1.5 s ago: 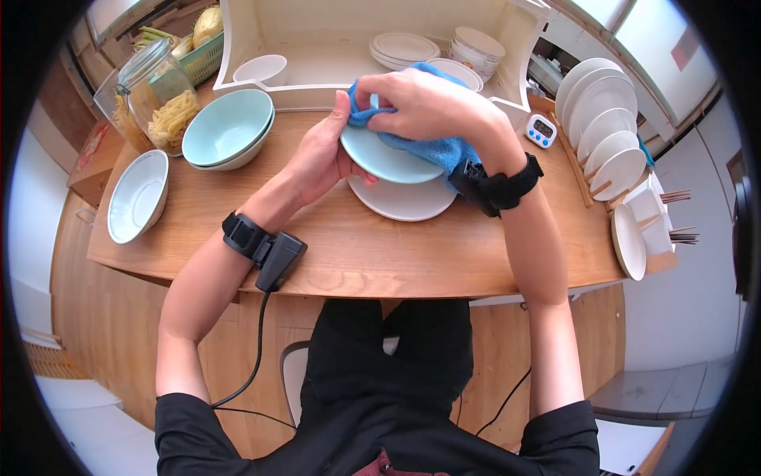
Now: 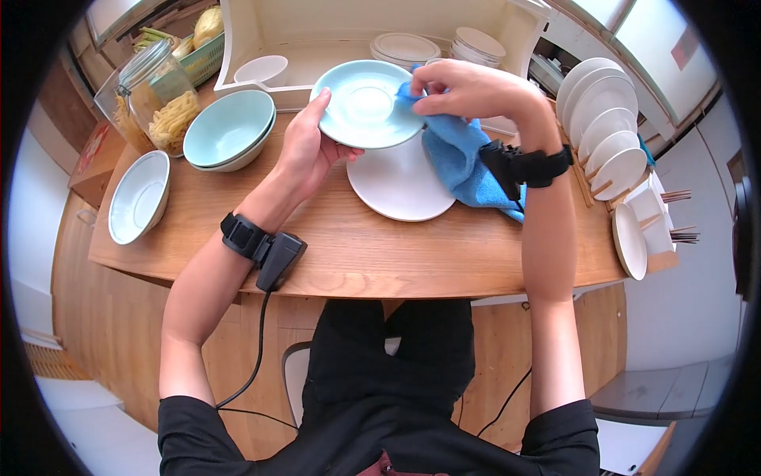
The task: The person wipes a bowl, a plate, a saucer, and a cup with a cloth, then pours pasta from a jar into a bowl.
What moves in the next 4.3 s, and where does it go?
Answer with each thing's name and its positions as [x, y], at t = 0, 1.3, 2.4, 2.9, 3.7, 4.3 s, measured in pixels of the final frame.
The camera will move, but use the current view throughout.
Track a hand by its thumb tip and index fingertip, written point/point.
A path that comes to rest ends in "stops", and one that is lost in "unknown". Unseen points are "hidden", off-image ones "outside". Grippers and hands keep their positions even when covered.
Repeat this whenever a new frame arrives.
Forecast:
light blue saucer: [370, 104] [344, 74] [340, 65] [337, 66] [374, 89] [373, 99]
blue cloth: [459, 155] [438, 141] [436, 128] [433, 131] [456, 137] [454, 134]
left hand: [325, 90]/[354, 103] [310, 82]/[335, 79] [352, 100]/[361, 89] [352, 101]/[357, 94] [353, 98]/[366, 108] [340, 90]/[359, 105]
right hand: [417, 111]/[419, 102] [375, 89]/[379, 86] [379, 45]/[383, 55] [378, 66]/[383, 61] [394, 52]/[399, 47] [405, 72]/[426, 35]

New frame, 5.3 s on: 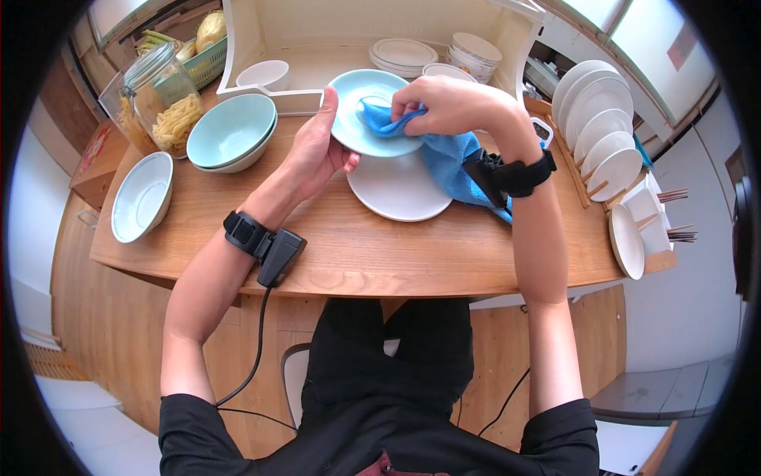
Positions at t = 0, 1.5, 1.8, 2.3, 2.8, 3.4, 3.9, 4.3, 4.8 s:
light blue saucer: [376, 113] [391, 159] [391, 160] [393, 170] [397, 166] [396, 172] stops
blue cloth: [452, 161] [530, 161] [511, 165] [493, 163] stops
left hand: [325, 86]/[364, 115] [363, 131]/[370, 128] [357, 131]/[365, 121] [358, 140]/[368, 129] [347, 148]/[360, 130] [349, 135]/[361, 131] [351, 140]/[367, 134] [359, 145]/[370, 136] [353, 132]/[364, 124]
right hand: [411, 131]/[403, 119] [522, 103]/[519, 98] [483, 123]/[481, 117] [476, 118]/[480, 117] [477, 109]/[479, 109] [477, 108]/[479, 108] [452, 125]/[457, 125] [427, 150]/[437, 148] [421, 81]/[430, 75]

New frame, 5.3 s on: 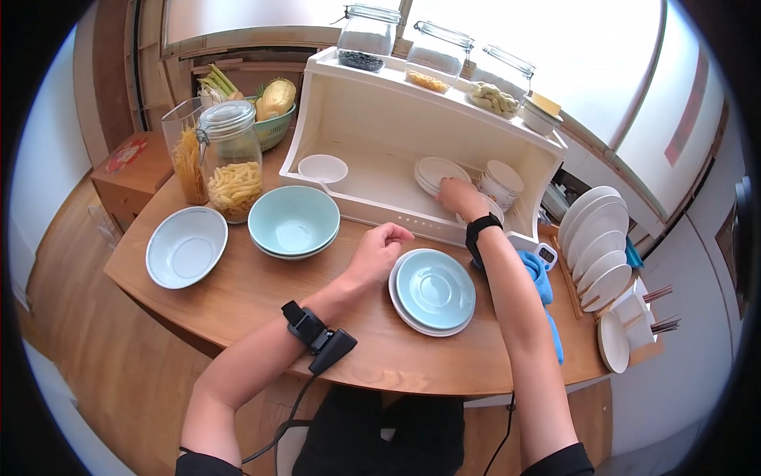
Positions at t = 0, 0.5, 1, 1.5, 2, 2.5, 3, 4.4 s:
blue cloth: [536, 283] [536, 283] [536, 283] [518, 288] [493, 289] [484, 295] [491, 293] [490, 292]
small white plate with thin rim line: [442, 173] [443, 162] [430, 229] [431, 227] [439, 240] [439, 246] stops
left hand: [397, 245]/[408, 238] [396, 228]/[407, 226] [406, 228]/[421, 232] [408, 227]/[421, 230] [419, 236]/[432, 235] [418, 243]/[435, 245] [425, 250]/[439, 247] [428, 249]/[435, 244]
right hand: [437, 197]/[446, 189] [453, 179]/[454, 178] [483, 243]/[474, 220] [505, 247]/[509, 242] [460, 228]/[465, 225] [436, 248]/[428, 231] [432, 246]/[425, 225] [451, 229]/[445, 210]

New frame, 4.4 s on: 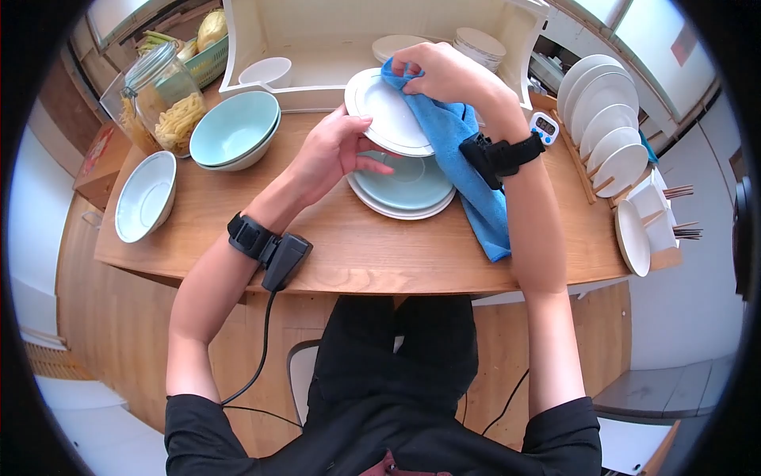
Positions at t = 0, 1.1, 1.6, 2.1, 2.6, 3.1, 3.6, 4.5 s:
blue cloth: [458, 152] [455, 163] [475, 171] [474, 181] [475, 179] [506, 154] [551, 169] [583, 177]
small white plate with thin rim line: [395, 113] [395, 122] [401, 124] [384, 109] [403, 132] [398, 140] [395, 150] [405, 166]
left hand: [368, 112]/[385, 108] [358, 110]/[388, 114] [357, 109]/[387, 114] [344, 104]/[374, 107] [361, 114]/[389, 122] [359, 110]/[379, 124] [370, 122]/[374, 132] [373, 98]/[375, 95]
right hand: [407, 91]/[396, 72] [397, 121]/[380, 104] [437, 98]/[427, 85] [414, 131]/[398, 114] [413, 113]/[399, 97] [540, 79]/[533, 66] [579, 71]/[575, 60] [598, 81]/[591, 68]

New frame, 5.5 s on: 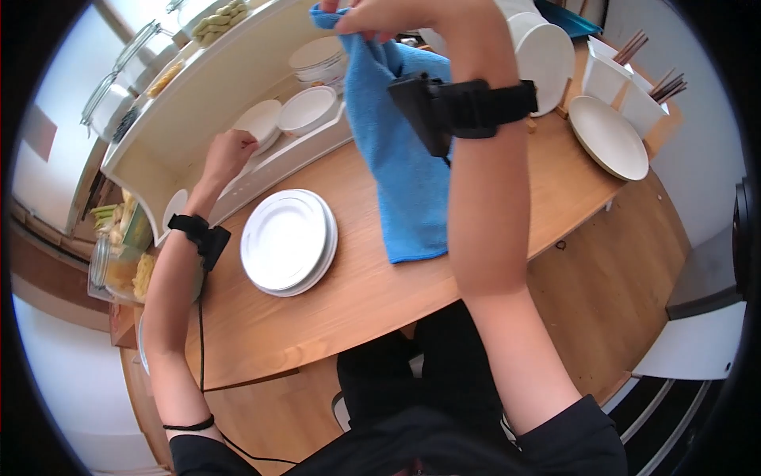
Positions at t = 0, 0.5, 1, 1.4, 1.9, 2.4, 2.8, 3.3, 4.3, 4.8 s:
blue cloth: [398, 155] [394, 160] [391, 152] [357, 160] [325, 194] [303, 218] [300, 216] [282, 211] [348, 182] [337, 179]
white saucer: [258, 121] [253, 131] [232, 144] [215, 151] [242, 186] [226, 175] [244, 186] [248, 198] [245, 186] [240, 184]
left hand: [253, 146]/[251, 143] [230, 142]/[225, 156] [210, 154]/[221, 156] [187, 181]/[199, 172] [198, 202]/[213, 190] [182, 198]/[202, 190] [190, 205]/[212, 189] [198, 204]/[219, 199] [190, 210]/[206, 189] [182, 210]/[204, 190]
right hand: [363, 32]/[348, 24] [351, 26]/[335, 16] [337, 30]/[331, 16] [288, 65]/[279, 51] [238, 147]/[228, 141] [231, 200]/[224, 191] [237, 146]/[233, 136] [214, 168]/[200, 160] [324, 77]/[331, 69] [268, 78]/[281, 65]

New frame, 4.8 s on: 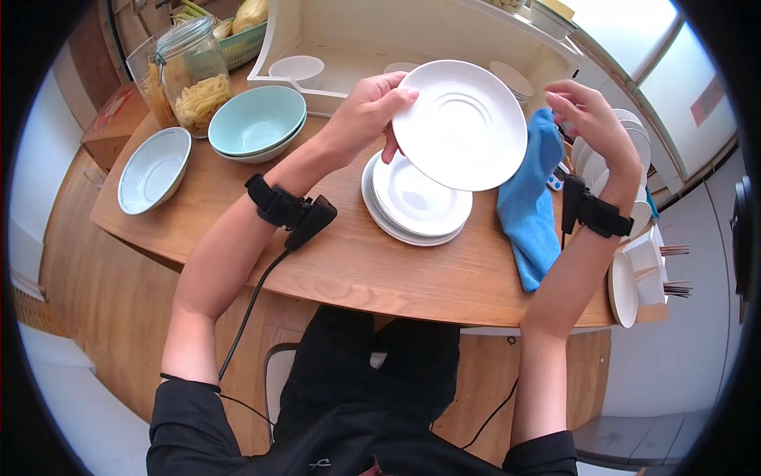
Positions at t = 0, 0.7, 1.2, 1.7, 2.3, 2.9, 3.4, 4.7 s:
white saucer: [459, 125] [452, 94] [439, 82] [439, 87] [436, 155] [425, 168] [426, 179] [425, 184]
white shallow dish: [402, 68] [402, 68] [402, 68] [402, 68] [402, 68] [402, 68] [402, 68] [417, 82]
left hand: [420, 92]/[435, 97] [396, 72]/[416, 85] [389, 80]/[417, 98] [390, 74]/[427, 112] [416, 122]/[426, 107] [411, 136]/[417, 125] [410, 149]/[407, 142] [385, 75]/[382, 82]
right hand: [549, 98]/[547, 93] [496, 72]/[483, 54] [482, 80]/[476, 86] [481, 74]/[481, 99] [486, 125]/[475, 79] [477, 116]/[475, 87] [492, 111]/[492, 85] [530, 103]/[528, 84]

